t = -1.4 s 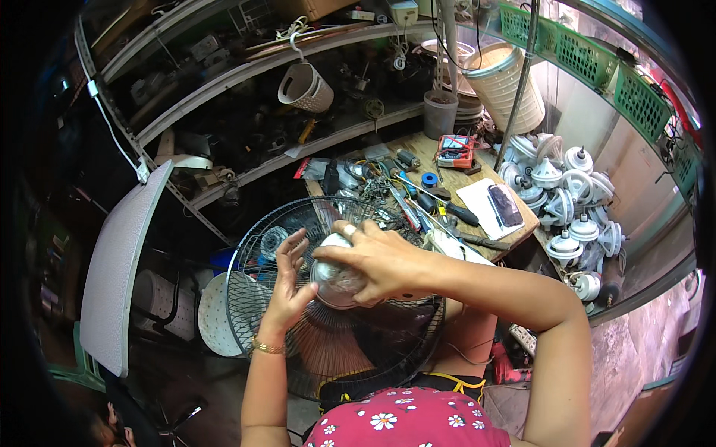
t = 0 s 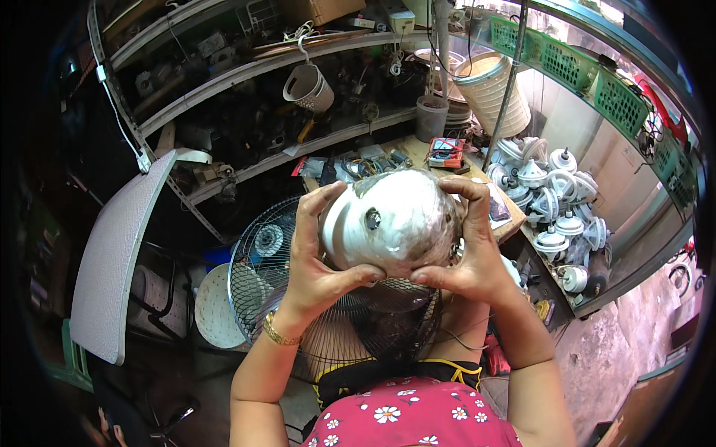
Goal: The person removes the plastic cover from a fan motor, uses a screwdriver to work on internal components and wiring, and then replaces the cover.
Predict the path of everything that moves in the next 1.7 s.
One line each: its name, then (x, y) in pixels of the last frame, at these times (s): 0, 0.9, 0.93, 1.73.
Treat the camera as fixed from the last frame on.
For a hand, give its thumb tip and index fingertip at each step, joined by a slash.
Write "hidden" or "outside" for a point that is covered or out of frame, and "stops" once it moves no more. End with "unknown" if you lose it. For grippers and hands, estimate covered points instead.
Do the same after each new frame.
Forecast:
white plastic fan motor cover: (390, 222) (414, 304) (407, 304) (373, 205)
left hand: (382, 278)/(331, 182) (440, 381)/(463, 373) (436, 376)/(461, 370) (314, 213)/(292, 180)
right hand: (415, 275)/(447, 178) (413, 277)/(393, 263) (412, 279)/(394, 264) (414, 246)/(389, 143)

